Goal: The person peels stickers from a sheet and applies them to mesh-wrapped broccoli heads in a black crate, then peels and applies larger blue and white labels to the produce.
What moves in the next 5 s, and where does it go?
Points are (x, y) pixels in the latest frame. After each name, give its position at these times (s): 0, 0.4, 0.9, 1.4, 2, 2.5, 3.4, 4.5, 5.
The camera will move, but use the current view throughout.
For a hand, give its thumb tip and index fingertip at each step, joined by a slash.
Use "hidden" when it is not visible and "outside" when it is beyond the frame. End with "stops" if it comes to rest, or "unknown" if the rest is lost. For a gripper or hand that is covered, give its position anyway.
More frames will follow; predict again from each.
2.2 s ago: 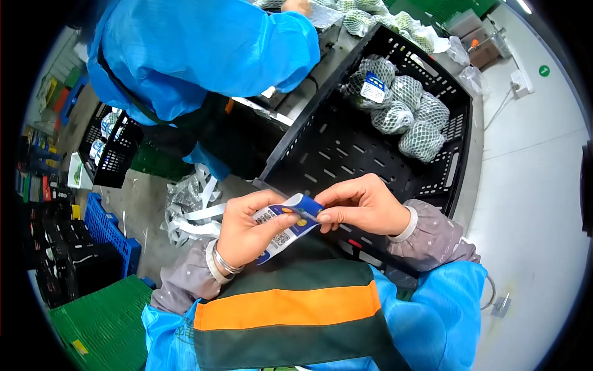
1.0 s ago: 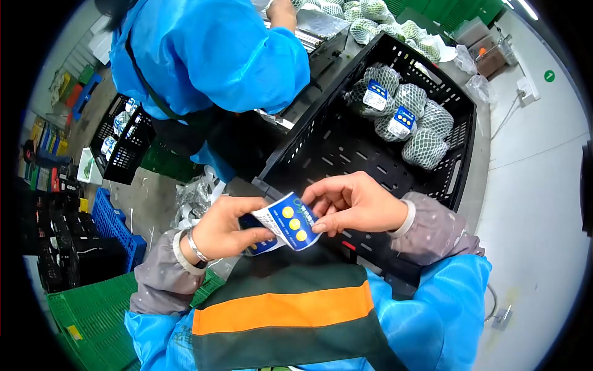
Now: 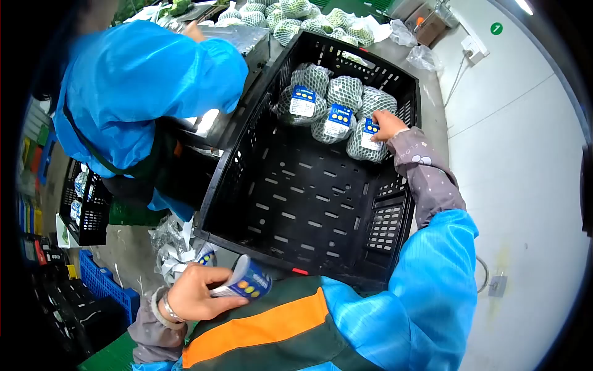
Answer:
strip of blue and white labels: (245, 281) (239, 276) (190, 249) outside (213, 295) (209, 293) (216, 295) (234, 287) (233, 268)
blue and white label: hidden (247, 262) (377, 102) stops
blue and white label: hidden hidden hidden hidden (221, 278) (407, 125) (388, 177) (366, 180) (366, 180)
blue and white label: hidden hidden hidden hidden hidden hidden hidden (232, 275) (346, 86)
left hand: (241, 300)/(234, 289) (251, 271)/(250, 259) (199, 280)/(197, 267) outside (222, 289)/(214, 285) (216, 313)/(214, 300) (219, 294)/(222, 286) (250, 275)/(231, 279) (233, 285)/(229, 273)
right hand: (370, 140)/(371, 120) (272, 276)/(259, 266) (384, 99)/(387, 86) (365, 76)/(364, 66) (227, 286)/(222, 274) (418, 103)/(408, 94) (382, 175)/(385, 158) (245, 280)/(238, 278) (349, 80)/(357, 64)

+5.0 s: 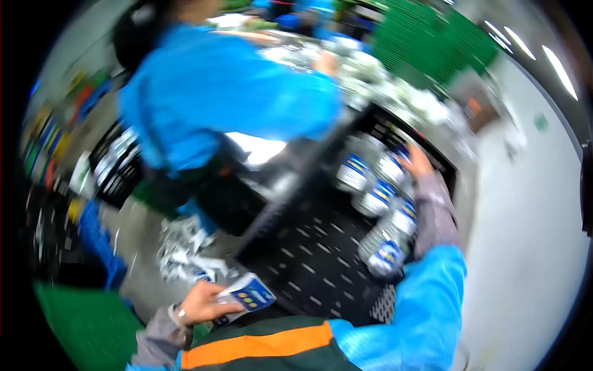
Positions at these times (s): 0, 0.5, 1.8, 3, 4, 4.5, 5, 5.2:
strip of blue and white labels: (246, 296) (250, 280) (228, 293) (252, 312) (242, 321) outside outside outside
sheet of small green stickers: (416, 330) (416, 330) (416, 330) (416, 330) (416, 330) (416, 330) (413, 339) (433, 357)
blue and white label: hidden hidden (384, 142) hidden (367, 146) stops
blue and white label: hidden hidden hidden (256, 316) (354, 233) stops
left hand: (240, 310)/(240, 299) (228, 306)/(226, 295) (231, 310)/(230, 304) (253, 321)/(255, 316) (217, 333)/(225, 330) outside outside (307, 359)/(357, 336)
right hand: (398, 159)/(409, 144) (387, 146)/(393, 136) (387, 142)/(395, 132) (271, 327)/(266, 315) (362, 237)/(367, 221) (438, 281)/(446, 269) (405, 352)/(415, 353) (443, 359)/(445, 350)

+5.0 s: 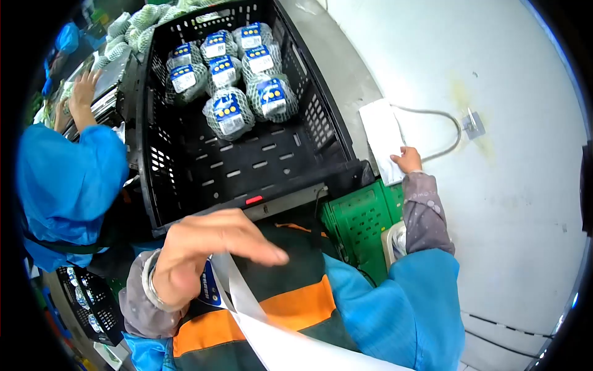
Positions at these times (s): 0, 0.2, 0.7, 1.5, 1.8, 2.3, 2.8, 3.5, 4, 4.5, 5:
sheet of small green stickers: (384, 141) (406, 124) (211, 289) (170, 272) (172, 260) (205, 241) (195, 245) (190, 246) (181, 265) (175, 249) (193, 197)
left hand: (173, 287)/(273, 248) (248, 237)/(237, 155) (224, 155)/(213, 132) (159, 215)/(156, 216) (159, 225)/(162, 221) (165, 258)/(162, 259) (161, 261)/(155, 263) (162, 248)/(154, 254) (166, 243)/(162, 250) (159, 233)/(154, 241) (141, 229)/(135, 238)
right hand: (390, 157)/(400, 151) (419, 119)/(411, 112) (359, 43)/(335, 47) (183, 190)/(165, 179) (191, 194)/(148, 180) (212, 86)/(219, 69) (230, 80)/(230, 68) (256, 66)/(261, 61) (196, 213)/(185, 203) (204, 192)/(185, 195) (255, 44)/(260, 31)

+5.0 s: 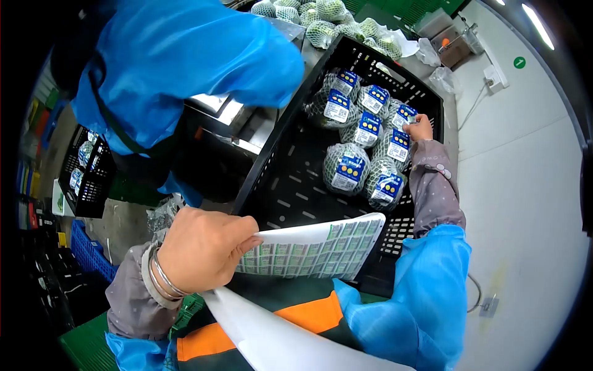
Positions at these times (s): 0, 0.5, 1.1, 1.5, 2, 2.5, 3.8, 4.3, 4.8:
sheet of small green stickers: (310, 249) (320, 241) (309, 250) (300, 257) (299, 275) (301, 264) (319, 224) (316, 232) (313, 254)
left hand: (251, 240)/(239, 243) (259, 233)/(249, 234) (252, 239)/(244, 237) (278, 248)/(277, 233) (287, 250)/(286, 248) (285, 234)/(280, 237) (290, 218)/(280, 219) (286, 216)/(282, 213) (283, 221)/(276, 227)
right hand: (402, 128)/(413, 120) (379, 105)/(380, 110) (368, 98)/(365, 98) (324, 238)/(312, 224) (335, 270)/(328, 264) (338, 250)/(328, 244) (347, 69)/(348, 71) (354, 102)/(345, 107) (348, 222)/(344, 215)

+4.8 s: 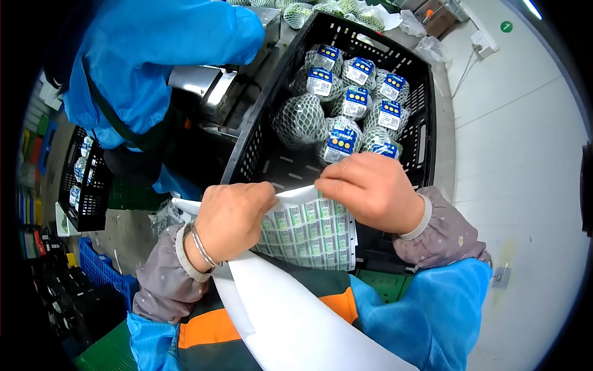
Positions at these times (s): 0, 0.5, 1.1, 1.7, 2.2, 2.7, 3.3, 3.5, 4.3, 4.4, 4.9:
strip of blue and white labels: (292, 323) (292, 323) (292, 323) (292, 323) (292, 323) (292, 323) (292, 323) (292, 323) (272, 243) (279, 238) (265, 241)
sheet of small green stickers: (301, 230) (300, 212) (300, 211) (304, 226) (297, 220) (299, 229) (315, 229) (326, 226) (437, 210) stops
left hand: (266, 197)/(259, 205) (268, 186)/(257, 195) (264, 189)/(261, 195) (264, 200)/(253, 210) (272, 195)/(261, 201) (265, 205)/(274, 185) (280, 211)/(268, 215) (266, 288)/(266, 221) (267, 280)/(267, 267) (276, 272)/(276, 258) (275, 248)/(256, 250)
right hand: (336, 191)/(329, 183) (377, 53)/(379, 55) (373, 56)/(373, 53) (340, 184)/(334, 174) (409, 70)/(409, 71) (394, 73)/(401, 71) (367, 226)/(365, 163) (408, 201)/(407, 183) (456, 210)/(461, 187) (360, 255)/(362, 206) (283, 260)/(275, 244)

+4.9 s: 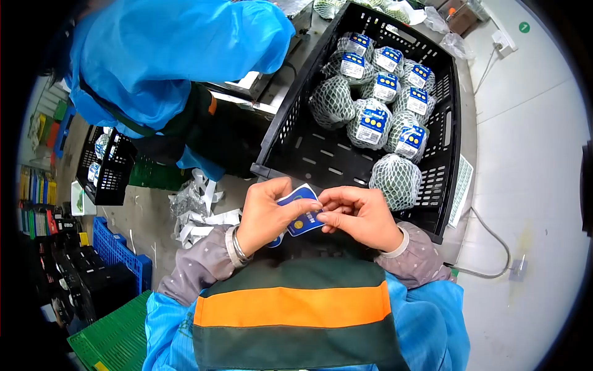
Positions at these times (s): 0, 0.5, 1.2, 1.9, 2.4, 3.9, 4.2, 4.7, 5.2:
strip of blue and white labels: (293, 215) (305, 208) (304, 221) (261, 251) (309, 218) (344, 343) (333, 317) stops
sheet of small green stickers: (461, 190) (461, 190) (461, 190) hidden hidden (455, 187) (466, 183) (475, 201) (388, 209)
blue and white label: (302, 213) (314, 199) (315, 215) (331, 100) stops
blue and white label: hidden hidden hidden hidden (336, 200) (400, 189) (400, 189) (400, 189) hidden
left hand: (315, 205)/(295, 208) (313, 213)/(305, 185) (310, 221)/(311, 211) (242, 268)/(235, 261) (266, 239)/(267, 223) (415, 310)/(438, 288) (450, 230)/(424, 226) (416, 216)/(394, 99) (310, 183)/(306, 176)
right hand: (324, 216)/(315, 201) (332, 207)/(327, 185) (329, 212)/(321, 197) (336, 94)/(331, 70) (302, 216)/(291, 201) (457, 208)/(465, 212) (474, 210)/(475, 213) (542, 258)/(536, 246) (478, 194)/(479, 184)

